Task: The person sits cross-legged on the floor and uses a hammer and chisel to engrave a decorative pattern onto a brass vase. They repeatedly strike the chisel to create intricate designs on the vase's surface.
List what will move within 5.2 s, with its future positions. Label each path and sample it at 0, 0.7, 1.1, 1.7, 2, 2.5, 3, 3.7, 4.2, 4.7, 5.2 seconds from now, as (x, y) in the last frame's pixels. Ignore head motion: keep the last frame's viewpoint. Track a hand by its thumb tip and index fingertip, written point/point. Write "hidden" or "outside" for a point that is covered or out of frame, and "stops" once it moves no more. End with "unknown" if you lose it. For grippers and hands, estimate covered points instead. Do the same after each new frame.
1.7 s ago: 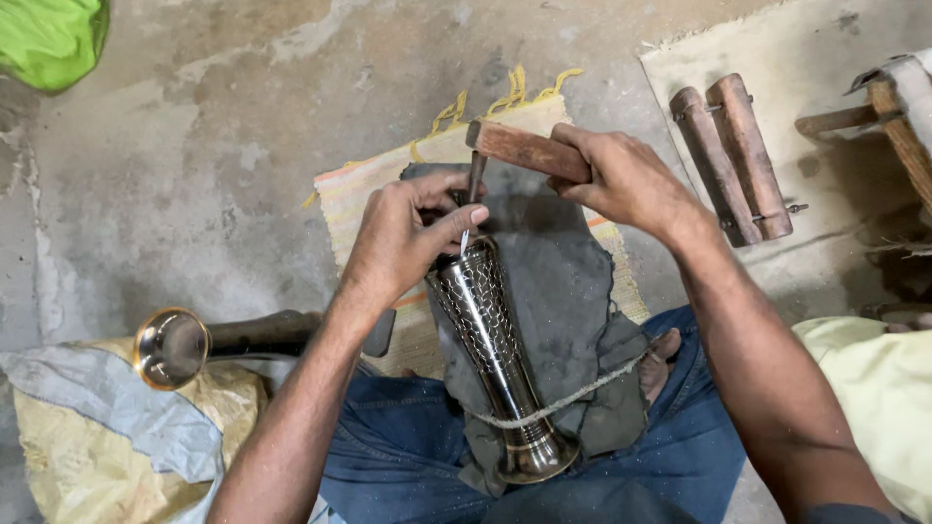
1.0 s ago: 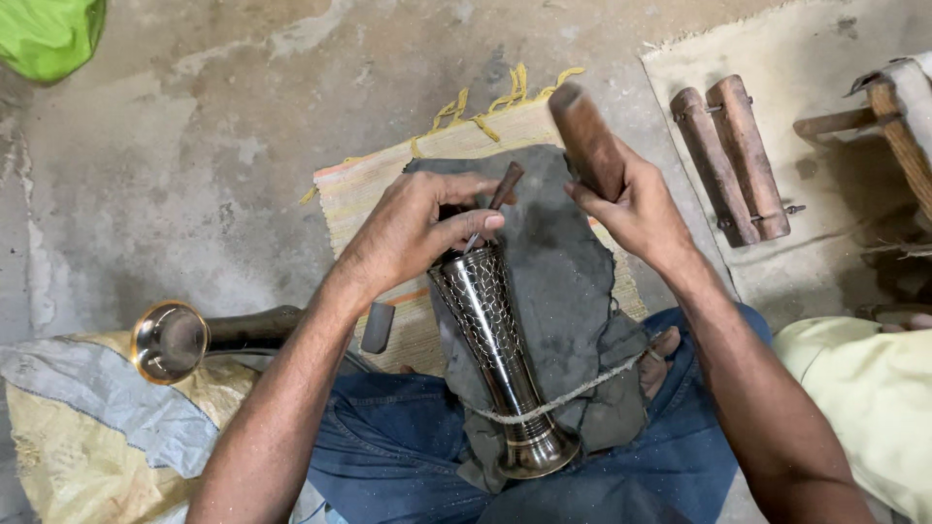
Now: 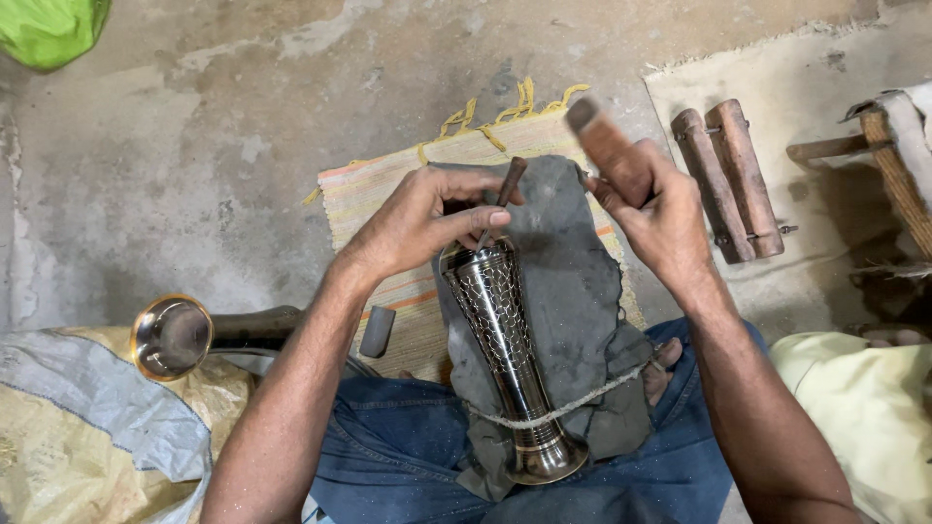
wooden mallet stick: (619, 157) (571, 146) (564, 159) (601, 153) (575, 169) (588, 121) (541, 146) (552, 161) (600, 119) (598, 96) (566, 99)
small metal chisel: (501, 201) (482, 196) (490, 201) (489, 197) (489, 209) (479, 194) (462, 199) (476, 212) (470, 213) (466, 205) (467, 201)
left hand: (507, 219)/(516, 195) (492, 214)/(493, 188) (493, 221)/(499, 189) (488, 215)/(499, 188) (488, 226)/(505, 204) (483, 218)/(490, 188) (471, 213)/(470, 183) (473, 237)/(486, 210) (469, 239)/(487, 213) (467, 227)/(480, 199) (468, 225)/(480, 196)
right hand: (589, 190)/(614, 167) (565, 182)/(563, 133) (579, 189)/(580, 157) (580, 181)/(607, 162) (593, 177)/(601, 163) (580, 180)/(587, 152) (564, 172)/(564, 133) (572, 185)/(577, 154) (589, 156)/(607, 135) (574, 143)/(607, 121) (580, 155)/(572, 122)

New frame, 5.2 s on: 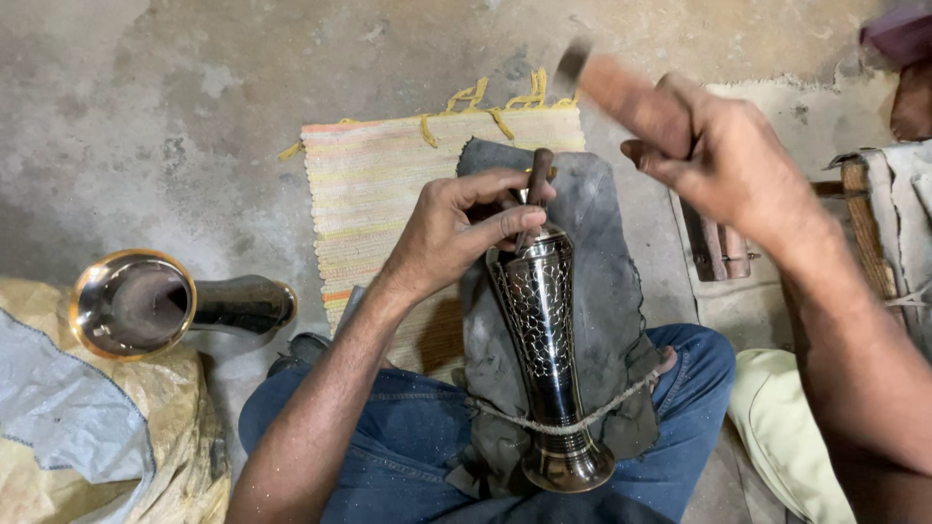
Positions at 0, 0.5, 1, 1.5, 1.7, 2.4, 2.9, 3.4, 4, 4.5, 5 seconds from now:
wooden mallet stick: (645, 111) (605, 142) (616, 158) (610, 150) (624, 143) (650, 190) (647, 171) (631, 150) (639, 184) (683, 173) (640, 180)
small metal chisel: (533, 196) (531, 202) (552, 210) (557, 175) (619, 186) (599, 219) (598, 203) (574, 194) (595, 206) (587, 199) (584, 208)
engraved dark brass vase: (543, 338) (543, 338) (543, 338) (596, 338) (578, 344) (563, 355) stops
left hand: (536, 223)/(543, 193) (533, 227)/(541, 194) (527, 234)/(535, 208) (571, 194)/(565, 168) (628, 206)/(623, 176) (605, 241)/(609, 210) (611, 225)/(608, 196) (586, 211)/(576, 177) (606, 228)/(601, 192) (605, 217)/(597, 187) (596, 227)/(589, 195)
right hand: (645, 170)/(645, 135) (636, 169)/(641, 130) (628, 167)/(641, 129) (587, 193)/(585, 166) (596, 196)/(611, 160) (635, 222)/(647, 197) (631, 216)/(637, 176) (629, 199)/(631, 157) (627, 218)/(633, 187) (646, 207)/(668, 190) (645, 207)/(657, 184)

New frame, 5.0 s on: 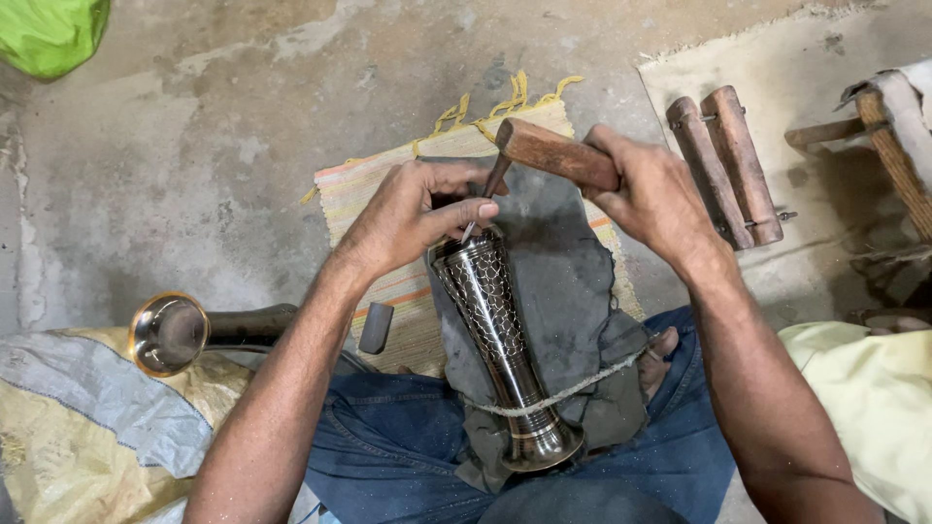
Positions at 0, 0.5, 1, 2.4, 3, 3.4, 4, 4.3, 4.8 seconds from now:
wooden mallet stick: (568, 159) (537, 81) (567, 164) (557, 98) (521, 120) (546, 128) (555, 136) (545, 120) (523, 95)
small metal chisel: (485, 196) (465, 183) (483, 204) (462, 191) (448, 191) (458, 198) (443, 194) (452, 198) (442, 194)
left hand: (492, 210)/(495, 184) (474, 200)/(477, 175) (487, 223)/(494, 195) (467, 210)/(472, 183) (455, 210)/(458, 180) (462, 219)/(469, 185) (445, 212)/(455, 186) (452, 220)/(464, 191) (445, 215)/(455, 191)
right hand: (578, 183)/(587, 159) (549, 151)/(546, 115) (582, 187)/(589, 168) (570, 158)/(570, 124) (545, 152)/(532, 109) (559, 163)/(557, 123) (564, 158)/(561, 119) (545, 148)/(561, 118) (544, 150)/(546, 110)

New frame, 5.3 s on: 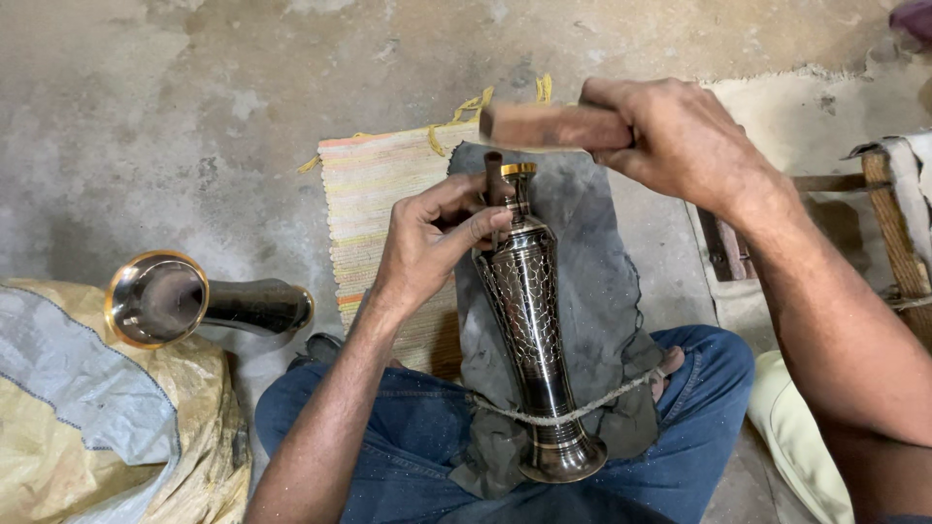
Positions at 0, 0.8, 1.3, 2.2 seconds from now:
wooden mallet stick: (572, 128) (492, 191) (560, 136) (622, 154)
small metal chisel: (494, 196) (380, 189) (534, 185) (552, 192)
left hand: (503, 216)/(505, 188) (397, 195)/(390, 175) (544, 202)/(537, 170) (561, 209)/(561, 181)
right hand: (598, 154)/(596, 113) (484, 210)/(501, 181) (538, 185)/(553, 147) (616, 186)/(621, 169)

